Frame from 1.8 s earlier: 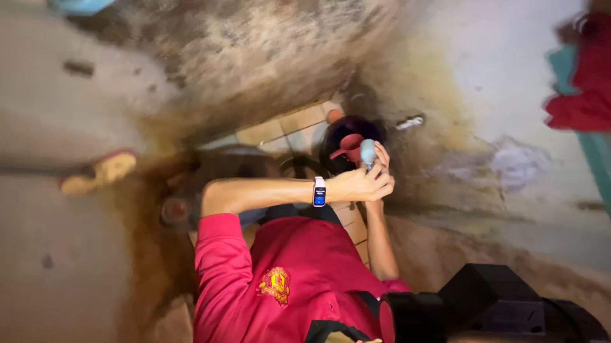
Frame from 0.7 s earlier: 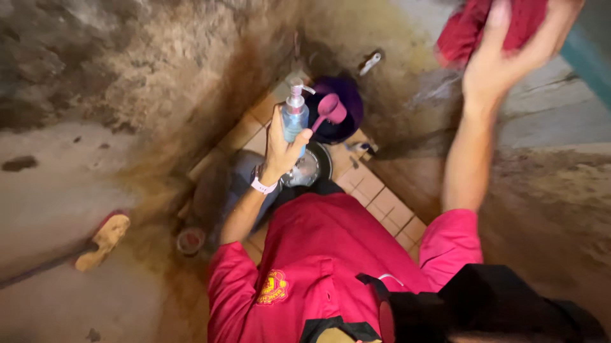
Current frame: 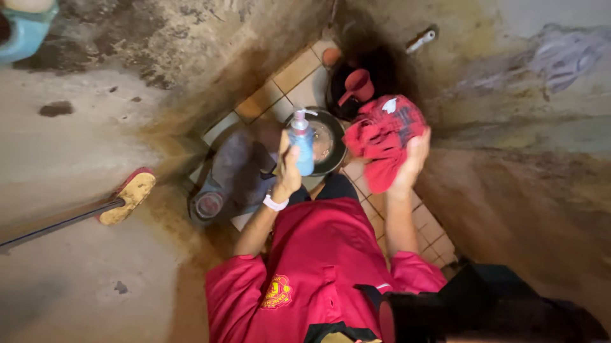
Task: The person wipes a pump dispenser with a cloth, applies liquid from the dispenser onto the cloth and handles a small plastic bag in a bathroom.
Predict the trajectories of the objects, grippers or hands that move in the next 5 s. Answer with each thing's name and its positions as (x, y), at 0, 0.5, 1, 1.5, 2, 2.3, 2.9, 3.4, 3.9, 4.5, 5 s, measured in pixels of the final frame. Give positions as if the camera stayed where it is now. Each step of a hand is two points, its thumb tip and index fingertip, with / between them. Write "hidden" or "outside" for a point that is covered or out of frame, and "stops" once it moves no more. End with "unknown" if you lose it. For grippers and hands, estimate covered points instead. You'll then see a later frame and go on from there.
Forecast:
blue pump dispenser bottle: (302, 146) (321, 161) (307, 159) (280, 169) (235, 185) (235, 182) hidden hidden (239, 174) stops
red cloth: (385, 138) (345, 139) (330, 150) (315, 147) (290, 167) (259, 158) (265, 149) stops
clear plastic cup with red label and lid: (208, 205) (208, 205) (208, 205) (208, 205) (208, 205) (208, 205) (209, 206) (220, 227) (243, 312) (255, 321) (256, 302)
clear plastic bag: hidden hidden hidden (252, 316) (252, 316) (252, 316) (252, 316) (252, 316) (259, 315) (266, 309) (262, 315)
left hand: (296, 147)/(302, 133) (311, 153)/(310, 133) (299, 160)/(299, 143) (277, 173)/(260, 163) (236, 181)/(221, 186) (236, 183)/(222, 181) (248, 197)/(233, 200) (262, 302)/(254, 310) (274, 309)/(268, 314) (275, 294)/(269, 302) (270, 298)/(265, 305)
right hand: (418, 136)/(415, 119) (330, 155)/(344, 142) (318, 173)/(327, 155) (294, 168)/(293, 155) (259, 165)/(258, 164) (229, 173)/(226, 161) (204, 204)/(195, 194) (211, 219)/(211, 221) (228, 304)/(230, 308) (235, 317)/(238, 320) (244, 316)/(242, 307)

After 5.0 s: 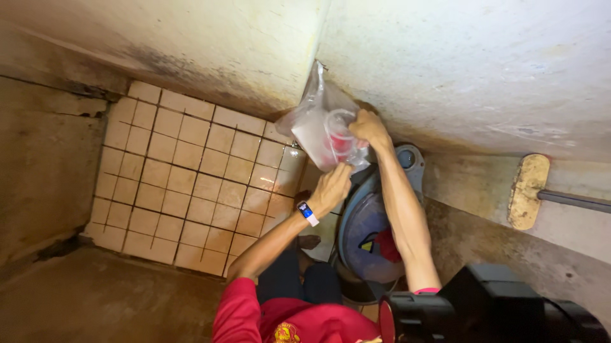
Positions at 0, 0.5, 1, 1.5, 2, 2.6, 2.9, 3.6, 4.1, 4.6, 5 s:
blue pump dispenser bottle: (412, 233) (412, 233) (412, 233) (412, 233) (410, 233) (455, 301) (466, 342) outside outside outside outside
red cloth: (388, 245) (388, 245) (388, 245) (388, 245) (386, 239) (436, 319) outside outside outside outside outside
left hand: (348, 179)/(350, 169) (351, 175)/(354, 170) (348, 156)/(372, 141) (379, 176)/(393, 163) (413, 239)/(430, 229) (457, 318)/(476, 310) outside outside outside outside outside
right hand: (353, 125)/(358, 131) (328, 125)/(321, 119) (388, 135)/(384, 122) (429, 259)/(430, 256) (396, 248)/(414, 243) outside outside outside outside outside outside

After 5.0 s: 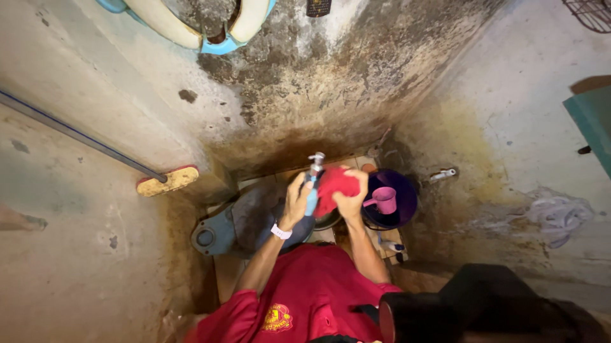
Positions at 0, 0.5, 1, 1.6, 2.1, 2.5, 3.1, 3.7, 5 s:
blue pump dispenser bottle: (311, 191) (316, 194) (343, 177) (359, 179) (341, 188) (371, 197) (395, 229) (389, 251) (387, 249)
red cloth: (335, 187) (340, 185) (352, 194) (366, 201) (360, 198) (383, 211) (396, 251) (396, 266) (405, 262)
left hand: (312, 184)/(317, 177) (325, 192)/(315, 181) (344, 185)/(337, 171) (363, 182)/(363, 170) (344, 187)/(341, 174) (370, 196)/(373, 188) (404, 231)/(409, 220) (402, 249)/(406, 239) (400, 236)/(401, 237)
right hand: (336, 188)/(348, 172) (337, 186)/(349, 170) (355, 180)/(350, 168) (368, 174)/(362, 166) (359, 188)/(373, 175) (394, 198)/(411, 190) (417, 241)/(439, 233) (415, 257)/(434, 252) (418, 254)/(437, 248)

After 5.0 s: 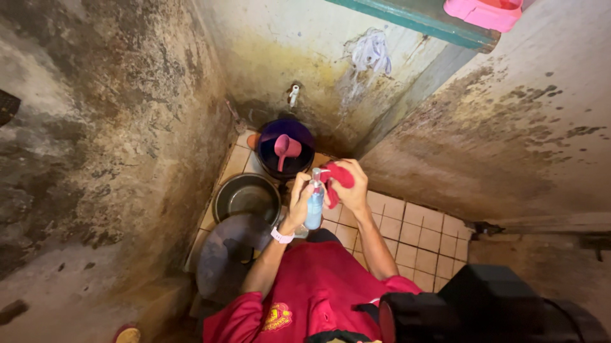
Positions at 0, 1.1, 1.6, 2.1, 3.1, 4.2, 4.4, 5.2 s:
blue pump dispenser bottle: (314, 203) (347, 156) (344, 160) (345, 163) (343, 165) (327, 138) (332, 135) (333, 140)
red cloth: (337, 179) (394, 149) (376, 150) (378, 149) (365, 153) (350, 160) (351, 158) (352, 165)
left hand: (311, 186)/(312, 184) (353, 159)/(356, 144) (355, 161)/(356, 150) (356, 163)/(357, 153) (345, 147)/(340, 136) (315, 123)/(322, 120) (325, 127)/(330, 124) (326, 124)/(330, 126)
right hand: (333, 182)/(336, 166) (386, 150)/(397, 135) (372, 152)/(377, 136) (372, 151)/(380, 135) (369, 156)/(368, 135) (331, 171)/(375, 147) (333, 170)/(384, 145) (339, 170)/(351, 150)

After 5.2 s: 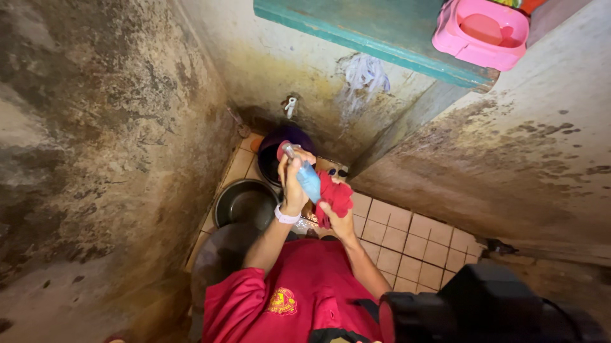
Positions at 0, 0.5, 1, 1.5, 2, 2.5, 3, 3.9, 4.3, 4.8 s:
blue pump dispenser bottle: (306, 177) (320, 164) (316, 164) (310, 157) (310, 154) (308, 156) (311, 167) (321, 174) (319, 174) (322, 181)
red cloth: (333, 197) (340, 180) (335, 185) (341, 181) (344, 183) (345, 163) (336, 175) (340, 192) (344, 190) (350, 194)
left hand: (299, 160)/(304, 161) (310, 164)/(319, 152) (304, 161)/(312, 153) (312, 152)/(308, 135) (293, 140)/(311, 141) (290, 144)/(303, 132) (303, 154)/(312, 138) (311, 162)/(314, 151) (318, 177)/(315, 155) (324, 187)/(325, 163)
right hand: (319, 202)/(333, 181) (321, 180)/(340, 162) (321, 187)/(333, 171) (336, 182)/(337, 164) (327, 182)/(350, 168) (334, 171)/(350, 152) (320, 181)/(332, 160) (323, 193)/(339, 177) (332, 190)/(341, 169) (336, 198)/(345, 176)

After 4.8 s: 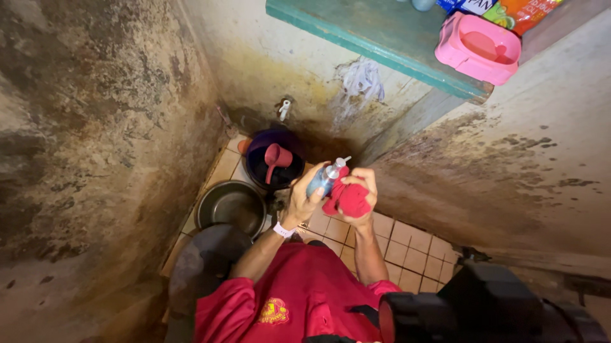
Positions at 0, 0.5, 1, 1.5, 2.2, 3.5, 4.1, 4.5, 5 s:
blue pump dispenser bottle: (322, 182) (324, 185) (321, 184) (326, 176) (331, 182) (301, 159) (296, 167) (308, 166) (311, 172)
red cloth: (348, 196) (352, 195) (345, 189) (349, 185) (357, 190) (322, 195) (319, 198) (333, 192) (332, 191)
left hand: (324, 187)/(325, 164) (327, 190)/(321, 167) (312, 177)/(315, 163) (330, 184)/(326, 156) (336, 190)/(333, 164) (296, 157)/(304, 145) (279, 149)/(293, 152) (299, 157)/(298, 142) (299, 170)/(302, 162)
right hand: (334, 200)/(344, 178) (333, 197)/(345, 178) (325, 193)/(339, 172) (332, 184)/(348, 170) (336, 190)/(355, 179) (309, 201)/(323, 182) (310, 198)/(318, 190) (320, 192)/(330, 179) (314, 187)/(326, 175)

